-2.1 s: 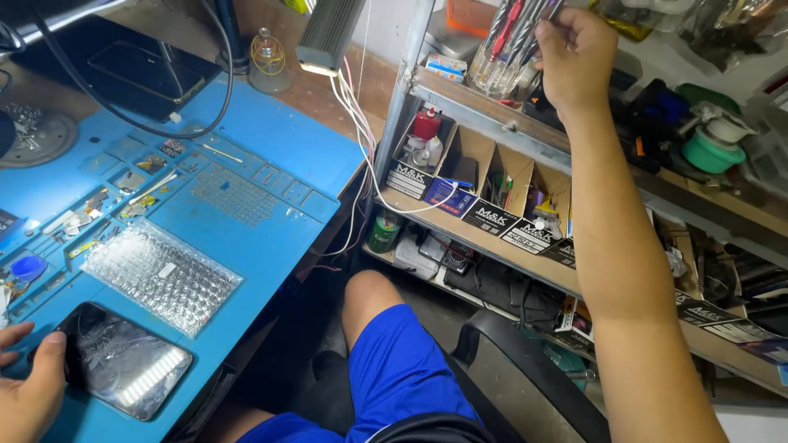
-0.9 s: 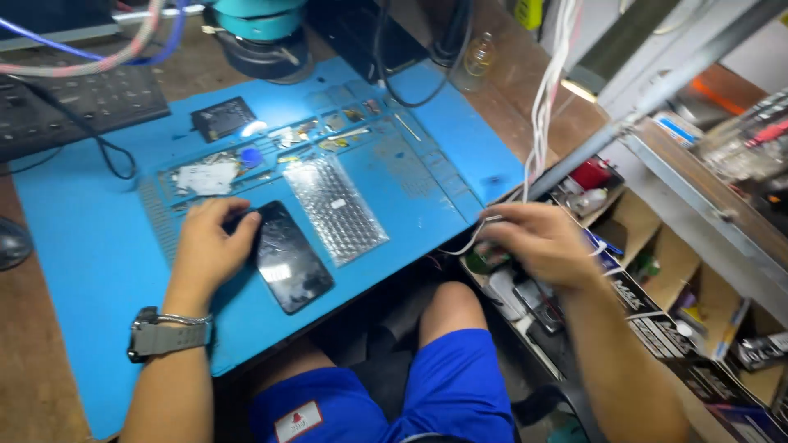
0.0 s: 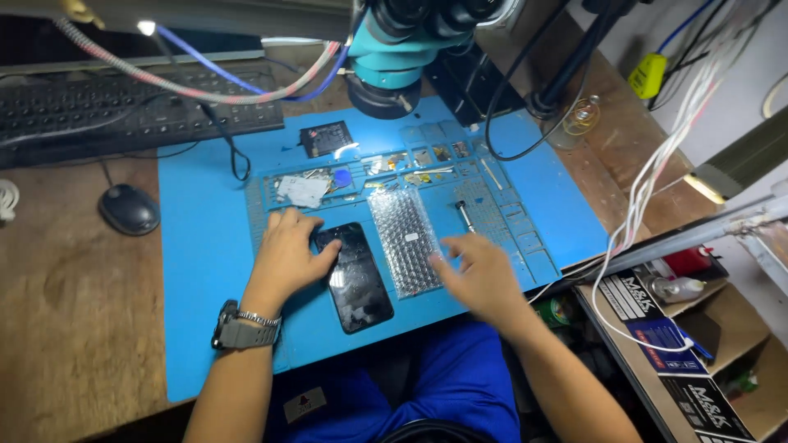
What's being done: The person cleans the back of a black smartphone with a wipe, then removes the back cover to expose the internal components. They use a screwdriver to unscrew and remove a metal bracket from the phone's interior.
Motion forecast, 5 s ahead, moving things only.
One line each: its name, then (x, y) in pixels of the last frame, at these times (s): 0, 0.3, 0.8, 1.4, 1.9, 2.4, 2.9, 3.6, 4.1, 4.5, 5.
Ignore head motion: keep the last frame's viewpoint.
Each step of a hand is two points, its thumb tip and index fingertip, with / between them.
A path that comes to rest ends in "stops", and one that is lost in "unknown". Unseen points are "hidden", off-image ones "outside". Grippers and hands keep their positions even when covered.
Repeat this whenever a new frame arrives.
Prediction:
black smartphone: (353, 278) (349, 281) (353, 285) (354, 282) (352, 281) (387, 225) (370, 244) (365, 246) (361, 256) (360, 255) (364, 247)
bubble-wrap packet: (408, 241) (408, 241) (401, 242) (391, 174) stops
left hand: (337, 247)/(321, 229) (336, 247)/(318, 239) (336, 251)/(318, 246) (335, 249)/(321, 243) (310, 247)/(319, 242) (351, 197)/(348, 168) (341, 216)/(338, 191) (350, 227)/(350, 191) (343, 230)/(344, 199) (343, 230)/(344, 199) (349, 231)/(349, 190)
right hand: (432, 261)/(443, 244) (356, 334)/(373, 288) (400, 254)/(423, 236) (400, 188)/(400, 197) (342, 332)/(372, 270) (419, 257)/(384, 236) (394, 261)/(374, 241) (390, 283)/(377, 249) (393, 313)/(383, 268) (394, 311)/(383, 269) (397, 276)/(375, 249)

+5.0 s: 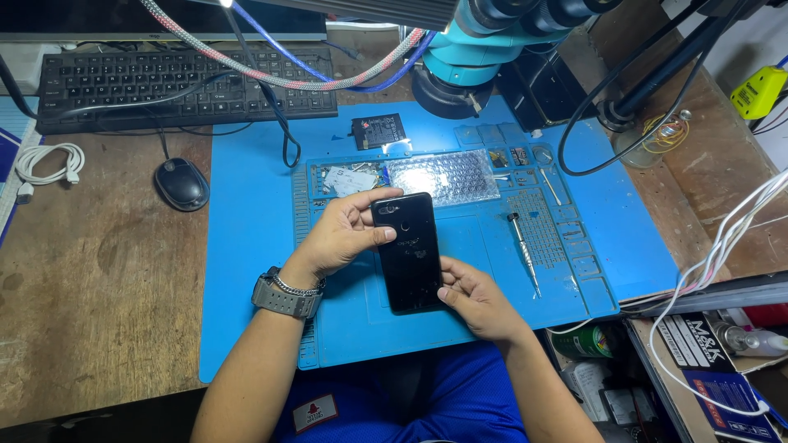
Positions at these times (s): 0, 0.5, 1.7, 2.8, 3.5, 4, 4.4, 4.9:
black smartphone: (409, 253) (418, 253) (416, 251) (415, 282) (407, 260) stops
thin printed plastic pry film: (348, 181) (348, 181) (348, 181) (331, 180) (475, 260) (478, 236) (478, 218) (463, 211)
left hand: (395, 235)/(400, 191) (395, 243)/(401, 186) (389, 240)/(399, 185) (417, 250)/(416, 227) (403, 243)/(404, 207) (400, 253)/(405, 220) stops
right hand: (439, 289)/(419, 256) (446, 285)/(433, 237) (440, 292)/(437, 233) (350, 197)/(352, 167) (475, 264)/(479, 265) (460, 249)/(468, 276) (455, 223)/(443, 243) (444, 224)/(439, 254)

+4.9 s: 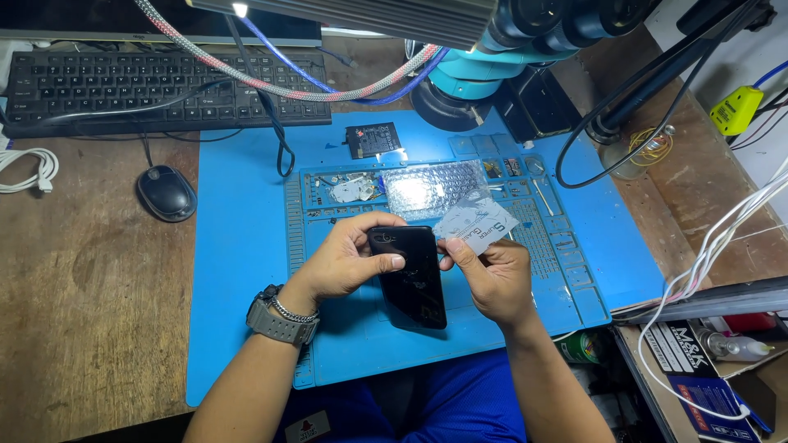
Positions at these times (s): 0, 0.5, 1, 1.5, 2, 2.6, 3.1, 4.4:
thin printed plastic pry film: (475, 224) (472, 223) (479, 225) (465, 230) (452, 218) (457, 227) (460, 221) (466, 228)
left hand: (402, 261)/(409, 227) (403, 261)/(409, 227) (404, 264)/(411, 230) (408, 269)/(418, 236) (410, 272)/(421, 240) (408, 266)/(416, 231) (405, 262)/(411, 228) (407, 260)/(412, 225)
right hand: (448, 235)/(443, 265) (450, 240)/(446, 267) (452, 236)/(447, 261) (460, 238)/(466, 263) (454, 228)/(492, 252) (455, 248)/(471, 270) (446, 244)/(449, 262) (444, 241)/(442, 253)

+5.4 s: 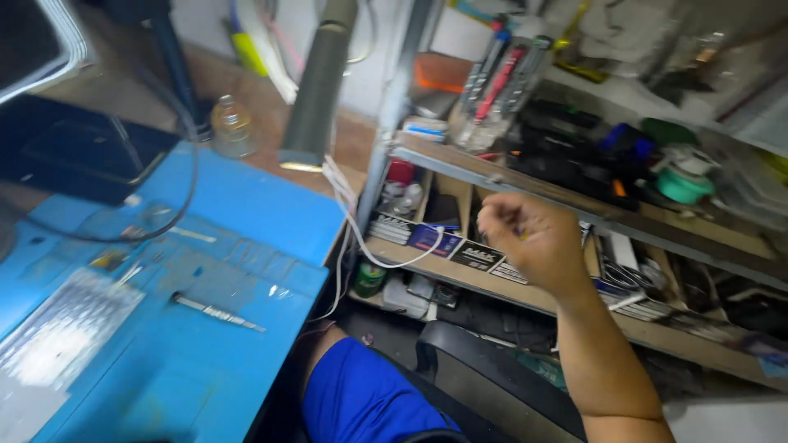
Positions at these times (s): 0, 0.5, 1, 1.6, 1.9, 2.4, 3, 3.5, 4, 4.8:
thin printed plastic pry film: hidden hidden hidden (52, 405) (24, 408) outside stops
small squeeze bottle with yellow nozzle: (411, 197) (411, 197) (413, 193) (238, 335) (98, 340) (45, 367) (24, 390) (4, 402) outside outside
right hand: (479, 218)/(479, 206) (484, 249)/(487, 235) (415, 205)/(411, 181) (257, 339)/(226, 315) (147, 312)/(93, 312) (107, 317)/(33, 329) (79, 330)/(10, 349) (51, 336)/outside (53, 336)/outside (44, 343)/(3, 364)

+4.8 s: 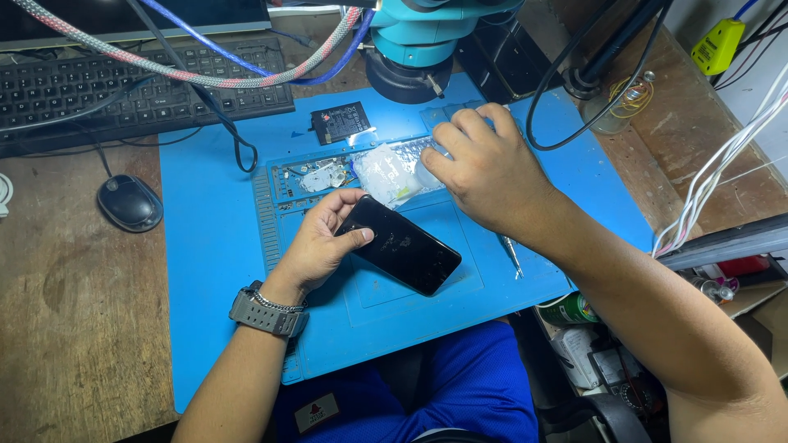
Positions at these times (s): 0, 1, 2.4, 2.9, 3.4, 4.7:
thin printed plastic pry film: (387, 175) (387, 171) (438, 202) (460, 217) (452, 258) (472, 223)
small squeeze bottle with yellow nozzle: (427, 177) (439, 177) (618, 196) stops
left hand: (375, 232)/(372, 198) (371, 221)/(371, 191) (379, 232)/(376, 202) (399, 238)/(402, 209) (401, 231)/(408, 205) (365, 263)/(360, 231)
right hand: (450, 159)/(429, 153) (459, 185)/(446, 160) (421, 218)/(423, 223) (435, 227)/(427, 230) (441, 265)/(430, 266) (458, 230)/(459, 248)

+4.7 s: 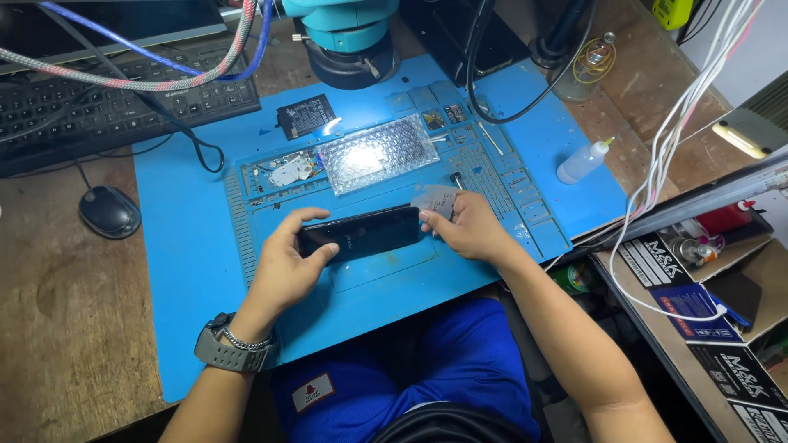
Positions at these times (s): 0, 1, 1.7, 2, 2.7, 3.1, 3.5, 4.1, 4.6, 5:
black smartphone: (361, 233) (384, 206) (361, 217) (359, 220) (361, 218) (369, 213) (406, 223) (397, 242) stops
black phone back cover: hidden hidden hidden hidden (348, 239) (324, 261) (295, 304) (266, 277) (345, 278) (335, 287)
thin printed plastic pry film: (435, 201) (425, 175) (423, 205) (412, 222) (436, 229) stops
left hand: (333, 249)/(325, 218) (402, 231)/(371, 180) (364, 219)/(345, 178) (352, 213)/(336, 194) (347, 213)/(332, 204) (311, 244)/(321, 186) (248, 318)/(261, 276) (250, 323)/(229, 302) (325, 330)/(320, 288) (315, 338)/(315, 295)
right hand: (423, 209)/(427, 227) (430, 192)/(431, 205) (393, 211)/(413, 236) (398, 229)/(387, 228) (444, 225)/(465, 189) (386, 214)/(390, 221) (429, 230)/(429, 227) (428, 294)/(411, 286) (380, 339)/(324, 320) (377, 275)/(320, 240)

